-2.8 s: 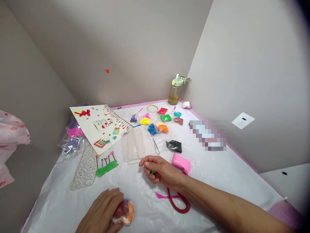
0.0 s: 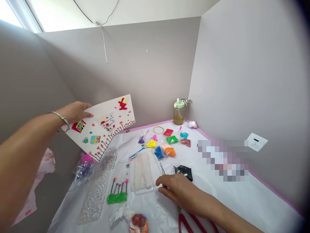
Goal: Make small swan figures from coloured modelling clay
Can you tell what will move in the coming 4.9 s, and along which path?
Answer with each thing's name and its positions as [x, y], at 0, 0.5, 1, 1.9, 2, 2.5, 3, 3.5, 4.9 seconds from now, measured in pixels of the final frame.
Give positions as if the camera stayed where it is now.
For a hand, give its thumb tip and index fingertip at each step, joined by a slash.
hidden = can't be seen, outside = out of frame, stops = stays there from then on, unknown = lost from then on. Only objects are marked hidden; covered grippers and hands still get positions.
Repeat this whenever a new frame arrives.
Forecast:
decorated white paper card: [103, 124] [94, 132] [86, 139] [114, 150] [116, 149] [116, 144] [93, 117] [96, 120] [93, 122]
right hand: [161, 189]/[157, 191] [161, 190]/[158, 191] [162, 189]/[162, 193] [161, 183]/[165, 191] [161, 184]/[164, 191] [162, 184]/[166, 191] [162, 184]/[164, 191] stops

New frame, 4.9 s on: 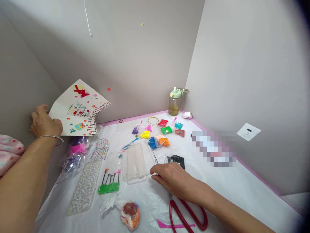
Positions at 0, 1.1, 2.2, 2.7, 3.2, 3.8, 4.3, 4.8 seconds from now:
decorated white paper card: [79, 111] [88, 114] stops
red-handled scissors: [184, 211] [184, 211] [202, 196] [186, 154] [182, 155] stops
clear phone case with green clay grass: [110, 177] [110, 177] [110, 177] [110, 177] [110, 177] [119, 176] [117, 171] [104, 168]
small lump of mixed clay scraps: hidden [139, 199] hidden hidden hidden hidden hidden [90, 180]
orange clay flower with dark stem: [105, 175] [105, 175] [105, 175] [105, 175] [105, 175] hidden hidden [117, 164]
left hand: [57, 122]/[45, 106] [148, 180]/[149, 170] [144, 201]/[150, 196] [104, 170]/[103, 167] [105, 174]/[102, 169] [119, 179]/[118, 165] [121, 174]/[118, 177] [100, 162]/[101, 166]
right hand: [155, 176]/[155, 180] [138, 216]/[133, 165] [195, 205]/[183, 174] [186, 154]/[187, 151] [151, 192]/[143, 170] [137, 171]/[141, 148] [143, 164]/[142, 148] [131, 164]/[128, 161]

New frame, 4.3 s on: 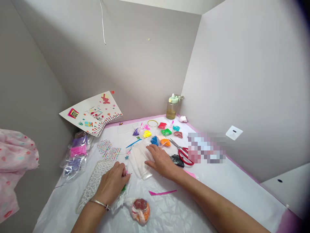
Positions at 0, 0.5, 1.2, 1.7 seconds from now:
clear phone case with green clay grass: [125, 170] [116, 165] [128, 159] [158, 172]
small lump of mixed clay scraps: hidden [102, 177] [122, 180] [149, 190]
orange clay flower with dark stem: hidden [125, 163] [133, 153] hidden
left hand: [126, 173]/[124, 176] [111, 160]/[110, 165] [130, 168]/[126, 173] [164, 182]/[161, 191]
right hand: [147, 163]/[146, 148] [140, 160]/[136, 159] [133, 173]/[137, 150] [163, 192]/[155, 165]

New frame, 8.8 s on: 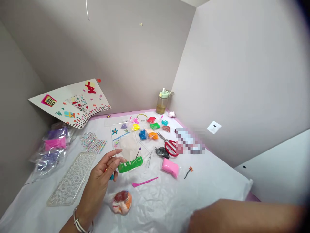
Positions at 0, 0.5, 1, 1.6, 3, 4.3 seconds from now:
clear phone case with green clay grass: [126, 148] [116, 148] [112, 167] [113, 172] [122, 162] [122, 153]
left hand: [118, 157]/[120, 151] [118, 159]/[116, 164] [121, 163]/[124, 158] [125, 167]/[126, 160] [125, 170]/[128, 169] [125, 166]/[124, 172]
right hand: outside [133, 155]/[134, 153] [135, 157]/[133, 157] [135, 156]/[133, 154] [128, 170]/[127, 175] [130, 171]/[126, 177]

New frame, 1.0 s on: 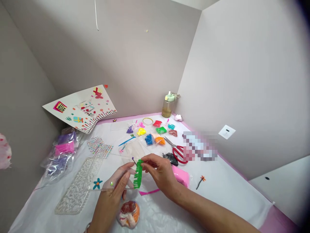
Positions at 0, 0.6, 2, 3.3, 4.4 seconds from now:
clear phone case with green clay grass: [119, 175] [119, 181] [129, 169] [129, 160] [130, 161]
left hand: [128, 171]/[131, 165] [133, 175]/[133, 167] [132, 178]/[135, 177] [132, 174]/[131, 180] [132, 178]/[133, 178]
right hand: [142, 165]/[140, 164] [142, 163]/[140, 161] [135, 179]/[134, 184] [137, 181]/[134, 187] [138, 181]/[134, 187]

